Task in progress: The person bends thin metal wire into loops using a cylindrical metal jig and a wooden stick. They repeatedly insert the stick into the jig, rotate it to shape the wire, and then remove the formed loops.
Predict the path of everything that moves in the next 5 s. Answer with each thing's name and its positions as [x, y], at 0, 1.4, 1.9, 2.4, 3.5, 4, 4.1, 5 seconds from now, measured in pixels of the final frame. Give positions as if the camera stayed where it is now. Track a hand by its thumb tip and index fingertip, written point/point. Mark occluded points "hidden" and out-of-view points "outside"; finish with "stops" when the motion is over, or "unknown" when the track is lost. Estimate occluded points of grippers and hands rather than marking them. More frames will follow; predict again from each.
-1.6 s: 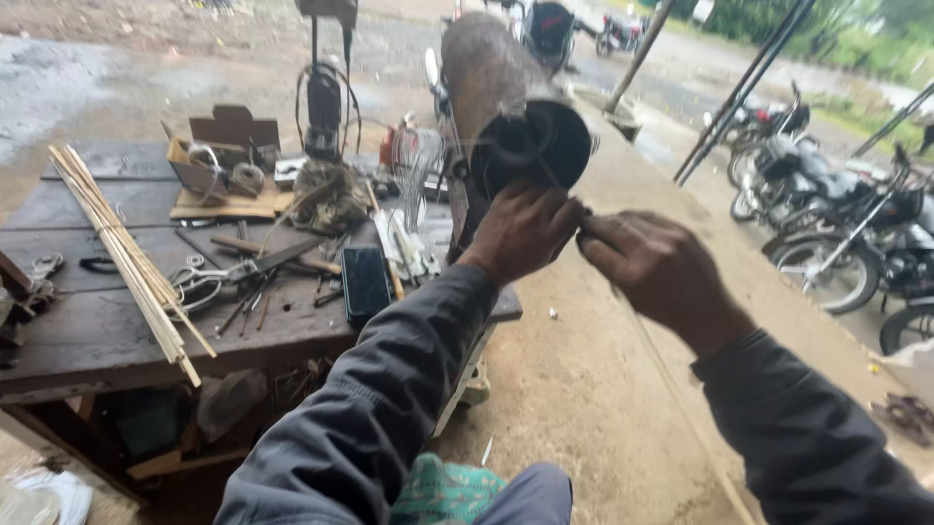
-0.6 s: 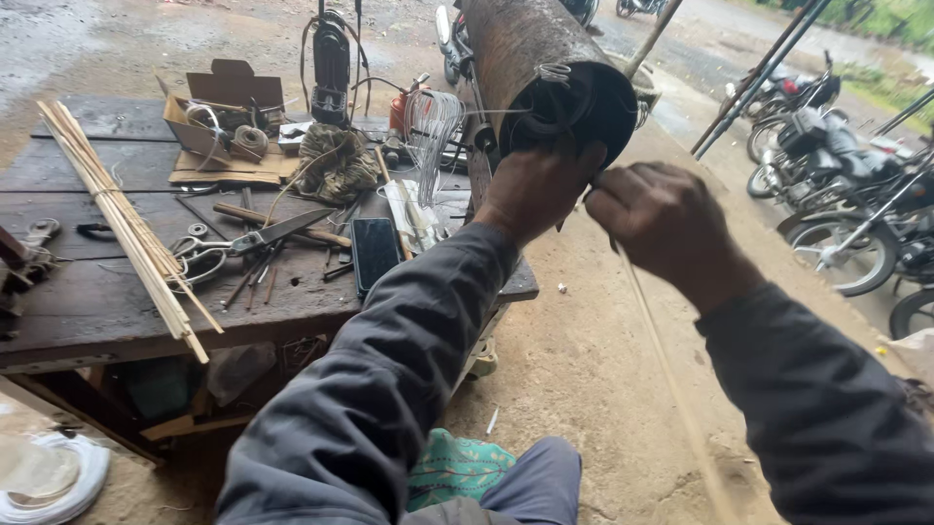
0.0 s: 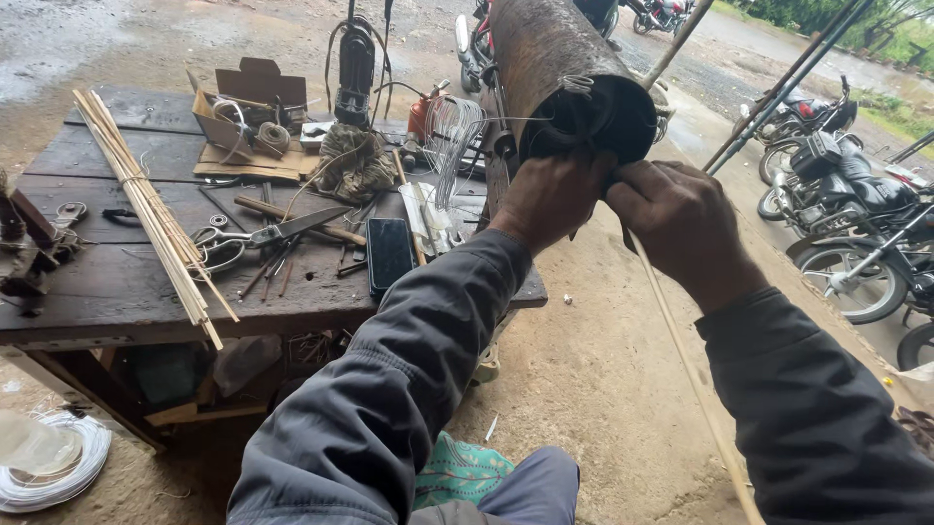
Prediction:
long thin wooden stick: [682, 350] [688, 334] [691, 310] [637, 80] [615, 27] [535, 20] [521, 20] [514, 88]
rusty metal cylinder: [566, 76] [562, 66] [552, 82] [542, 75] [561, 65] [566, 71] [569, 73] [579, 90]
thin white wire: [514, 120] [508, 120] [531, 167] [536, 212] [539, 212] hidden hidden hidden
left hand: [596, 174]/[600, 167] [598, 162]/[591, 167] [558, 241]/[550, 230] [519, 275]/[511, 268] [591, 96]/[584, 70] [580, 90]/[567, 77] [576, 90]/[563, 73] [573, 94]/[568, 87]
right hand: [621, 198]/[615, 195] [610, 179]/[609, 183] [586, 133]/[592, 92] [581, 111]/[598, 101] [593, 106]/[593, 84] [545, 95]/[567, 88] [538, 94]/[572, 88] [531, 98]/[541, 102]

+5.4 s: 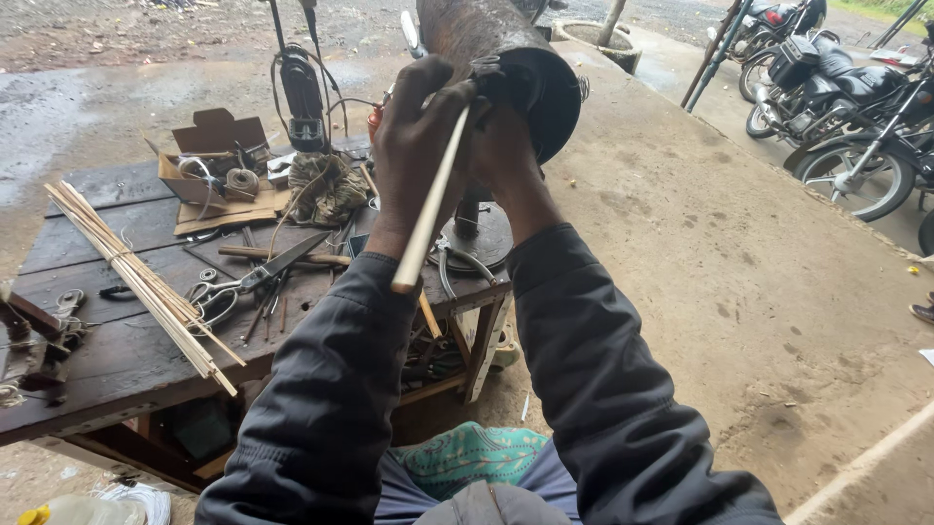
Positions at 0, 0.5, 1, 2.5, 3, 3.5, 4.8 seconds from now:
long thin wooden stick: [445, 168] [464, 243] [444, 274] [477, 266] [718, 193] [669, 237] [706, 211]
thin white wire: hidden hidden [498, 194] hidden [479, 132] [483, 170] [483, 170]
left hand: [484, 101]/[469, 88] [481, 164]/[483, 136] [487, 183]/[477, 165] [512, 201]/[512, 175] [516, 195]/[506, 186] [461, 127]/[459, 60] [517, 177]/[489, 117]
right hand: [459, 119]/[464, 117] [498, 148]/[502, 123] [436, 314]/[432, 273] [472, 269]/[464, 258] [846, 258]/[844, 250] [613, 196]/[620, 196] [659, 177]/[668, 172]

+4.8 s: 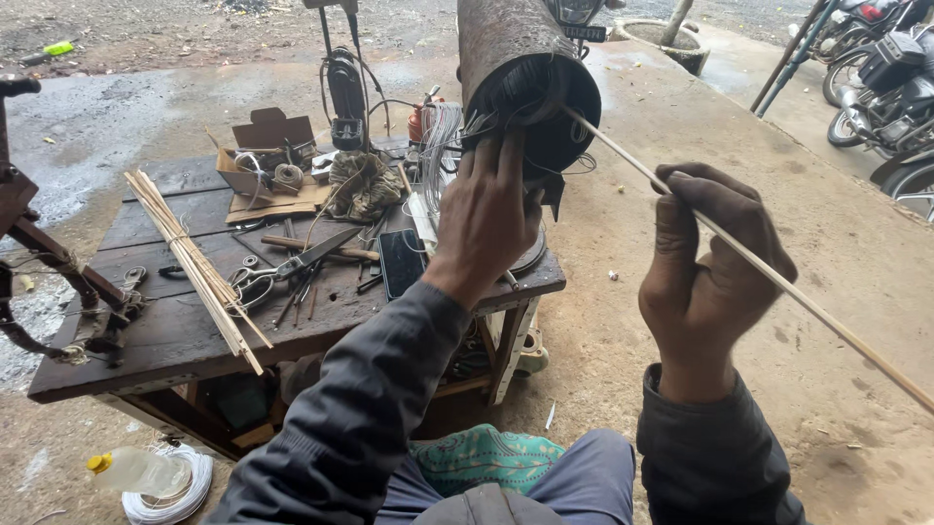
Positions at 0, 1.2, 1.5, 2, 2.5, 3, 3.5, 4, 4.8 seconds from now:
long thin wooden stick: [715, 229] [740, 262] [751, 263] [768, 205] [712, 186] [634, 208] [565, 277] [535, 242] [517, 238]
left hand: [535, 183]/[507, 122] [526, 210]/[514, 157] [519, 213]/[507, 152] [513, 199]/[509, 170] [526, 197]/[524, 176] [537, 190]/[541, 168] [525, 202]/[534, 179] [514, 172]/[522, 154] [518, 179]/[525, 159]
right hand: [667, 190]/[677, 185] [704, 227]/[718, 218] [698, 214]/[704, 214] [689, 157]/[691, 161] [634, 144]/[640, 150] [577, 171]/[580, 161] [540, 240]/[530, 216] [528, 197]/[520, 179] [515, 208]/[522, 201]

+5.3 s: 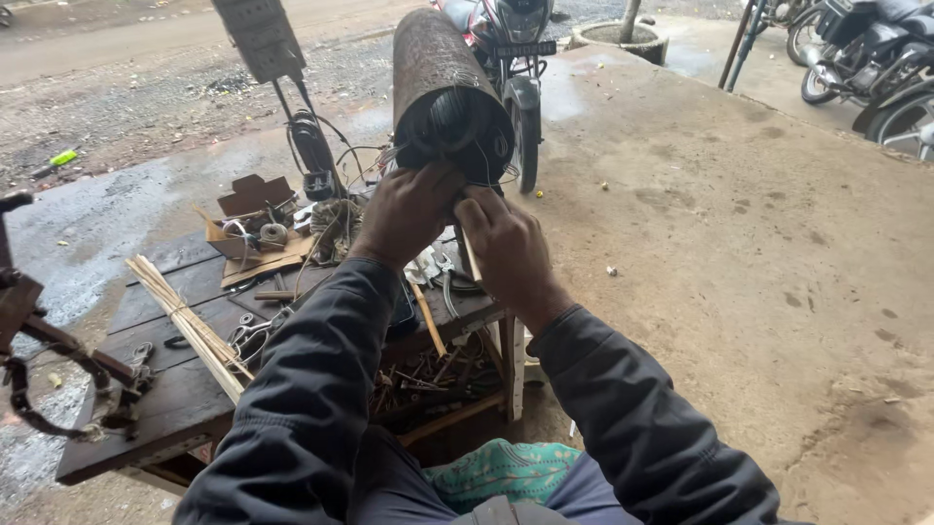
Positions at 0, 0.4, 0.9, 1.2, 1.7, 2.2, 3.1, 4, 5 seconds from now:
long thin wooden stick: [468, 245] [458, 246] [461, 225] [462, 195] [480, 158] [499, 82] [530, 180] [431, 144] [506, 197]
left hand: [463, 195]/[460, 183] [453, 197]/[455, 181] [449, 197]/[447, 163] [416, 203]/[405, 181] [443, 192]/[425, 162] [417, 173]/[411, 167] [421, 148]/[403, 102] [430, 178]/[403, 106] [434, 182]/[400, 111]
right hand: [464, 213]/[463, 208] [461, 214]/[458, 212] [452, 208]/[466, 194] [451, 144]/[471, 93] [443, 119]/[475, 60] [448, 99]/[481, 44] [508, 180]/[508, 164] [404, 137]/[420, 134] [503, 208]/[504, 194]

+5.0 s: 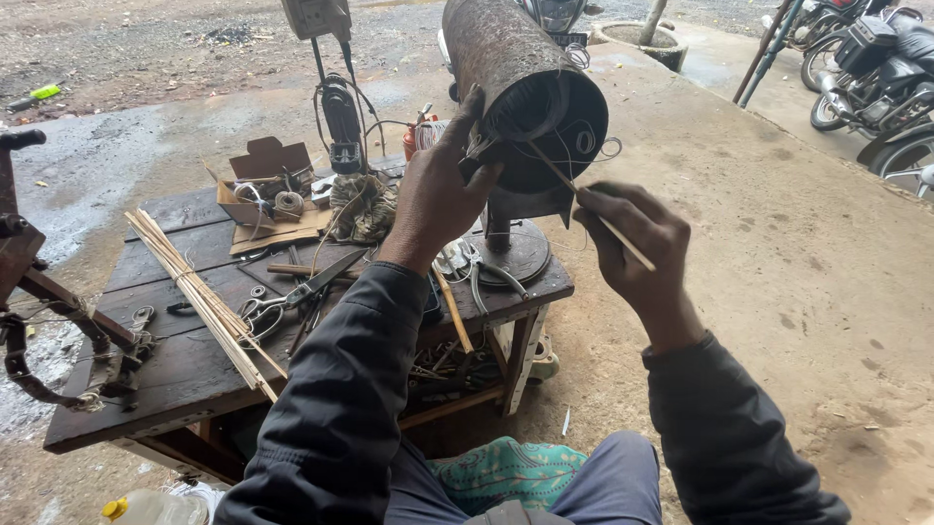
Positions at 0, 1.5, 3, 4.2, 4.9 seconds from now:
long thin wooden stick: [584, 198] [569, 189] [505, 208] [558, 187] [550, 251]
thin white wire: [562, 157] [562, 157] [562, 157] hidden [548, 141]
left hand: [497, 172]/[472, 90] [468, 150]/[472, 65] [488, 169]/[456, 105] [532, 166]/[527, 147] [539, 189]/[520, 197]
right hand: [578, 209]/[583, 195] [549, 181]/[549, 174] [484, 211]/[495, 200] [533, 177]/[540, 161] [540, 209]/[558, 209]

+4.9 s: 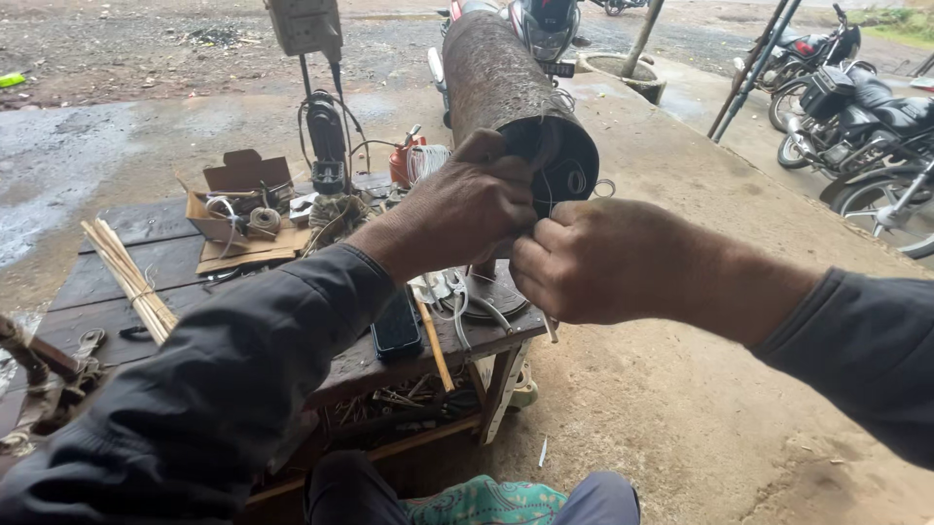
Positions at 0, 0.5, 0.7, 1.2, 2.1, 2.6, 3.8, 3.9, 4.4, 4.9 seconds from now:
long thin wooden stick: [543, 299] [571, 284] [531, 287] [533, 277] [552, 357] [460, 442] hidden hidden hidden hidden
thin white wire: [547, 190] [548, 197] [548, 212] stops
left hand: [532, 232]/[513, 239] [536, 214]/[524, 219] [521, 208]/[522, 208] [518, 221]/[509, 221] [524, 343]/[525, 303] [340, 385]/[338, 369] [496, 209]/[457, 127] [487, 196]/[470, 115] [516, 181]/[539, 92] [509, 196]/[510, 97]
right hand: [534, 254]/[552, 256] [549, 247]/[538, 231] [522, 256]/[513, 241] [533, 252]/[519, 237] [544, 386]/[566, 377] [495, 498]/[486, 486] [557, 317]/[563, 300] [575, 284]/[586, 270] [567, 174]/[554, 142] [532, 174]/[536, 167]

